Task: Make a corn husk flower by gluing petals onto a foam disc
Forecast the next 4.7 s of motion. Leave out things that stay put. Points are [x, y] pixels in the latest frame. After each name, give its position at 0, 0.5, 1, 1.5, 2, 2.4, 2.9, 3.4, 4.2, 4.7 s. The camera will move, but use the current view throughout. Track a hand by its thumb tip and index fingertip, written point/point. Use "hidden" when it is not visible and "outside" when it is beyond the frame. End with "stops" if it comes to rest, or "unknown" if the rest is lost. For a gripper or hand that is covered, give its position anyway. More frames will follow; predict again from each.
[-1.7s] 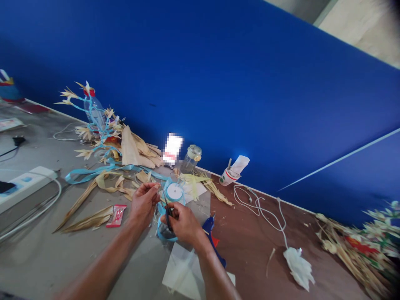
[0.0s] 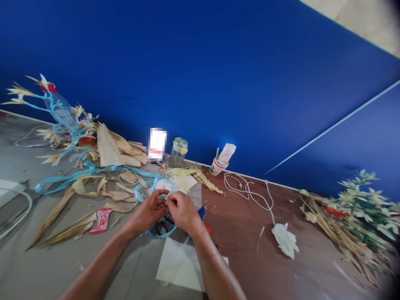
left hand: [173, 207]/[170, 194] [162, 192]/[166, 196] [162, 195]/[166, 197] [158, 192]/[160, 191] [153, 187]/[156, 190] [152, 186]/[153, 188] [166, 199]/[164, 199] [166, 195]/[167, 199] [170, 199]/[169, 202] [170, 199]/[164, 208]
right hand: [169, 201]/[166, 205] [178, 187]/[177, 193] [176, 187]/[176, 193] [176, 187]/[175, 193] [175, 187]/[175, 193] [175, 187]/[175, 193] [176, 187]/[175, 192] [175, 187]/[174, 192] [175, 189]/[174, 192] [174, 191]/[172, 194]

